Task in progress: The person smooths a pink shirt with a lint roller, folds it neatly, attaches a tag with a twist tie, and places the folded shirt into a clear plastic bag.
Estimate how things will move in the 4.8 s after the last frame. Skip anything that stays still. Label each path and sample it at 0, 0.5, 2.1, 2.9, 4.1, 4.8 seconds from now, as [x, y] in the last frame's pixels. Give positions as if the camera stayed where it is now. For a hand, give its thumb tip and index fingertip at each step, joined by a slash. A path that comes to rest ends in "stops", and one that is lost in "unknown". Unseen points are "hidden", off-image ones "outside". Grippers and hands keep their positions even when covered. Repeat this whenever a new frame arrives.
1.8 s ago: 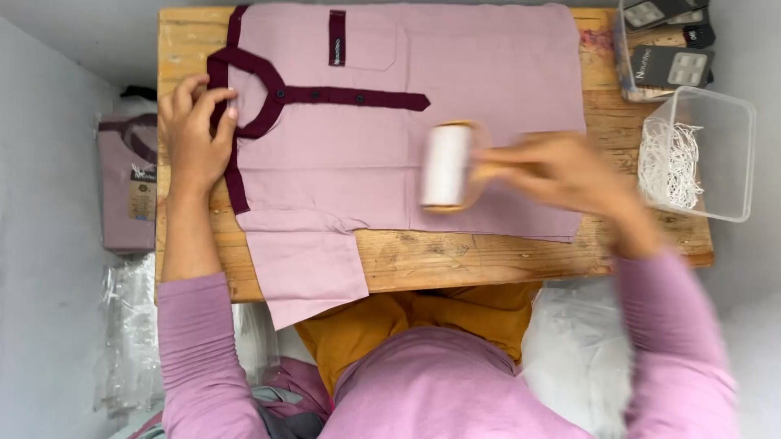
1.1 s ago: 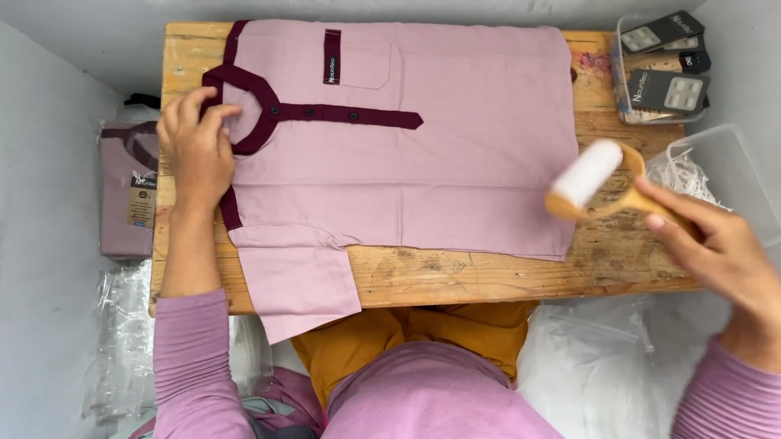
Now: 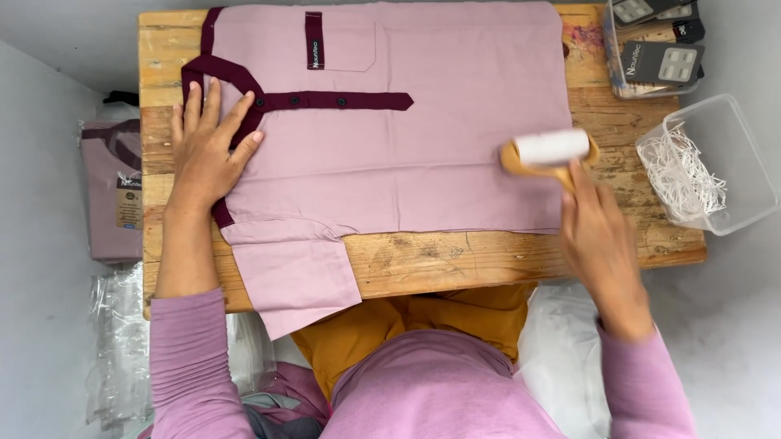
pink shirt with maroon collar: [384, 127] [384, 127] [398, 177] outside [399, 107] [376, 123]
lint roller with orange handle: [555, 162] [547, 125] [536, 65] outside [591, 174] [292, 208]
left hand: [260, 133]/[251, 92] [257, 133]/[248, 93] [245, 93]/[231, 98] outside [239, 235]/[244, 233] [182, 78]/[191, 62]
right hand: [567, 197]/[573, 159] [558, 156]/[561, 122] [544, 106]/[563, 97] outside [592, 175]/[603, 175] [320, 211]/[303, 202]

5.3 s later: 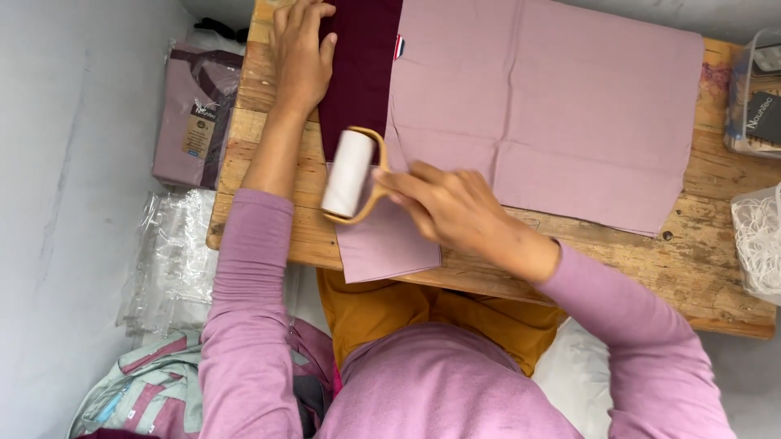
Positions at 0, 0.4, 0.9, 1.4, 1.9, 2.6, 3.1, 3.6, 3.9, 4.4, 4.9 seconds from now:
pink shirt with maroon collar: [503, 107] [503, 107] [508, 100] [494, 121] [510, 127] [502, 123] stops
lint roller with orange handle: [369, 179] [421, 216] [577, 204] [631, 214] [522, 181] [578, 205] [416, 139] [622, 214] [428, 190] [650, 185] [450, 69]
left hand: [332, 37]/[332, 14] [332, 38]/[336, 12] [330, 35]/[319, 3] [321, 95]/[320, 55] [319, 52]/[311, 47] [341, 50]/[330, 35] [331, 45]/[320, 44] [333, 41]/[320, 43] [335, 45]/[321, 41] [343, 16]/[329, 33] [335, 5]/[328, 14]
right hand: [395, 195]/[381, 171] [452, 238]/[435, 215] [588, 230]/[605, 227] [639, 247]/[664, 252] [556, 209]/[571, 163] [626, 225]/[613, 197] [453, 154]/[436, 130] [677, 249]/[661, 215] [468, 197]/[445, 179] [713, 215]/[694, 179] [483, 72]/[471, 55]

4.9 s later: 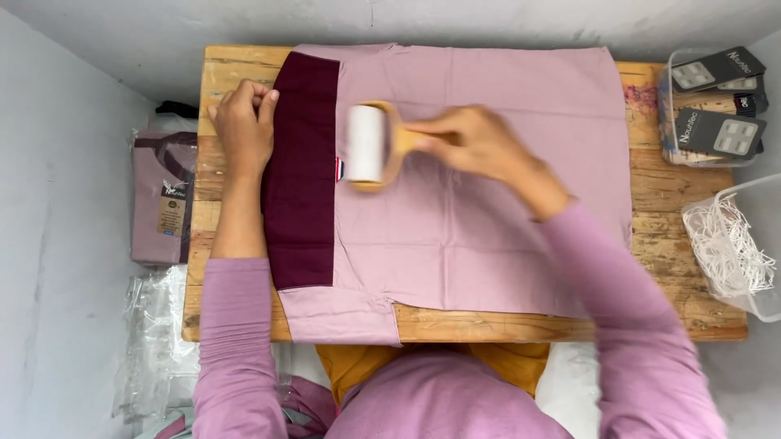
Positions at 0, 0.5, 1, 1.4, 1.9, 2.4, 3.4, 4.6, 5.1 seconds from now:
lint roller with orange handle: [384, 144] [502, 114] [410, 84] [597, 113] [472, 80] [597, 140] [597, 140] [525, 150] [530, 264]
left hand: [274, 92]/[269, 102] [264, 65]/[269, 81] [287, 87]/[275, 79] [285, 84]/[277, 79] stops
right hand: [415, 144]/[403, 127] [539, 120]/[532, 100] [442, 83]/[433, 70] [640, 106]/[636, 97] [504, 72]/[496, 58] [626, 171]/[619, 143] [620, 168]/[611, 144] [544, 189]/[534, 160] [576, 287]/[557, 258]

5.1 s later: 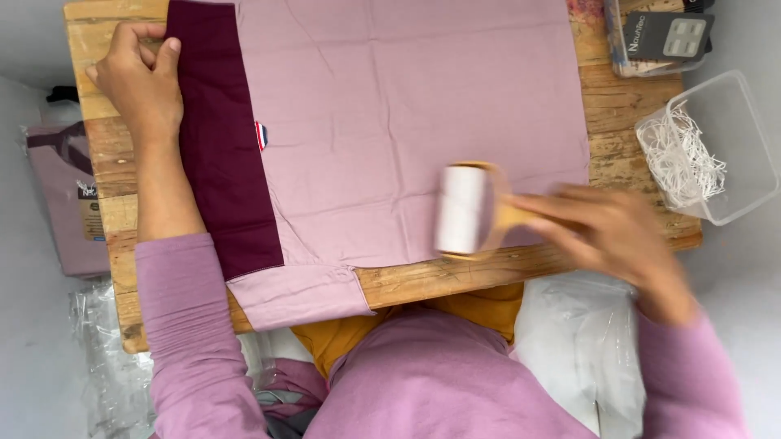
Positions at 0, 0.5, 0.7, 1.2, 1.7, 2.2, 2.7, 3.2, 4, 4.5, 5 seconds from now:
pink shirt with maroon collar: [384, 132] [384, 132] [384, 132] [384, 132] [384, 132] [397, 179] [396, 194] [396, 187] stops
lint roller with orange handle: [483, 210] [601, 184] [511, 187] [341, 228] [658, 174] [536, 216] [328, 126] [287, 104] [448, 84] [387, 70] [582, 53]
left hand: [173, 41]/[163, 37] [173, 43]/[163, 40] [174, 42]/[163, 37] [175, 44]/[166, 41] [149, 44]/[142, 38] [191, 149]/[162, 96] [183, 97]/[145, 60] [177, 104]/[188, 100] [190, 101]/[179, 83] [192, 103]/[185, 87] [195, 102]/[185, 86]
right hand: [531, 227]/[510, 199] [655, 192]/[632, 161] [560, 195]/[533, 168] [377, 228]/[350, 208] [636, 222]/[658, 206] [566, 244]/[573, 235] [366, 160]/[341, 121] [326, 144]/[291, 104] [482, 83]/[463, 64] [409, 69]/[396, 60] [616, 48]/[611, 34]

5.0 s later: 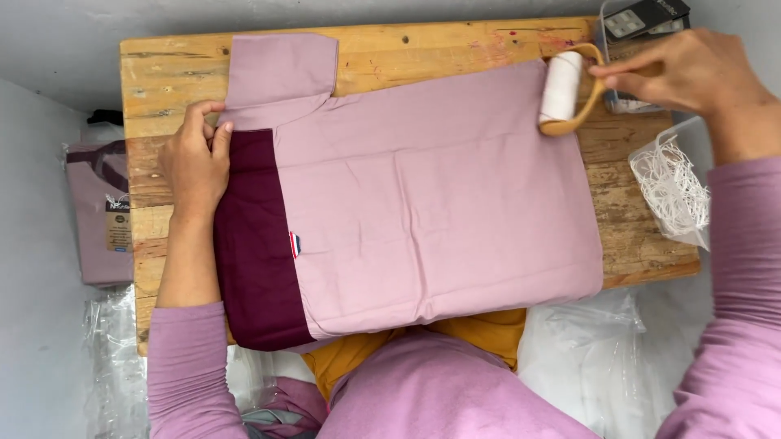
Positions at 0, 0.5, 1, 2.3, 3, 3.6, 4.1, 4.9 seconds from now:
pink shirt with maroon collar: [409, 202] [409, 202] [409, 202] [409, 203] [406, 152] [406, 160] [413, 171] [409, 173]
lint roller with orange handle: [578, 88] [435, 153] [408, 235] [720, 166] [696, 169] stops
left hand: [226, 125]/[220, 111] [227, 126]/[221, 111] [226, 123]/[220, 113] [223, 136]/[214, 113] [247, 82]/[232, 38] [292, 327]/[303, 324] [236, 247]/[240, 236] [373, 294]/[346, 238]
right hand: [609, 84]/[604, 72] [463, 190]/[447, 158] [437, 251]/[410, 236] [717, 194]/[747, 168] [509, 109]/[524, 67] [548, 300]/[567, 261] [618, 221]/[619, 223] [436, 279]/[440, 227]

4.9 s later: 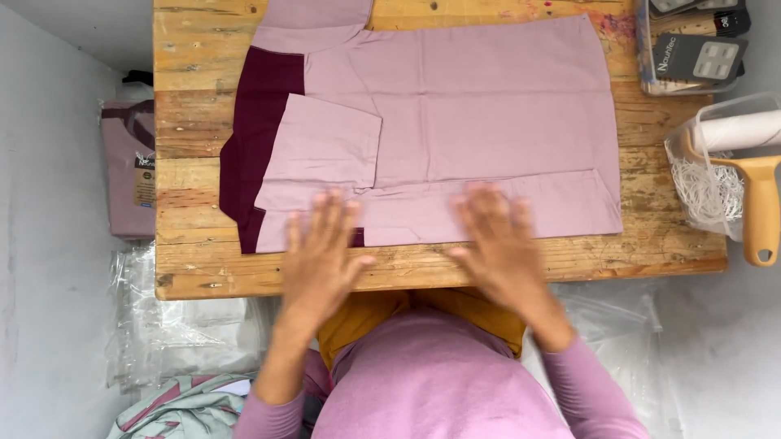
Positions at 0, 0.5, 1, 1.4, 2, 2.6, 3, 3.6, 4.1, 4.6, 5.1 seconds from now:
pink shirt with maroon collar: [425, 140] [422, 140] [421, 142] [421, 138] [423, 137] [426, 146] [425, 138] [423, 168] stops
left hand: [379, 260]/[356, 201] [274, 186]/[302, 190] [239, 154]/[261, 162] [266, 175]/[267, 167] [298, 113]/[296, 83] outside outside [209, 122]/[218, 119] [305, 130]/[315, 107] [313, 136]/[302, 122] [360, 175]/[362, 115]
right hand: [444, 250]/[452, 198] [388, 151]/[379, 118] [357, 250]/[343, 211] [495, 219]/[508, 169] [563, 145]/[576, 97] [569, 32]/[559, 15] [577, 41]/[567, 10] [565, 126]/[529, 112] [516, 132]/[537, 82] [578, 147]/[617, 151] [598, 118]/[604, 106]

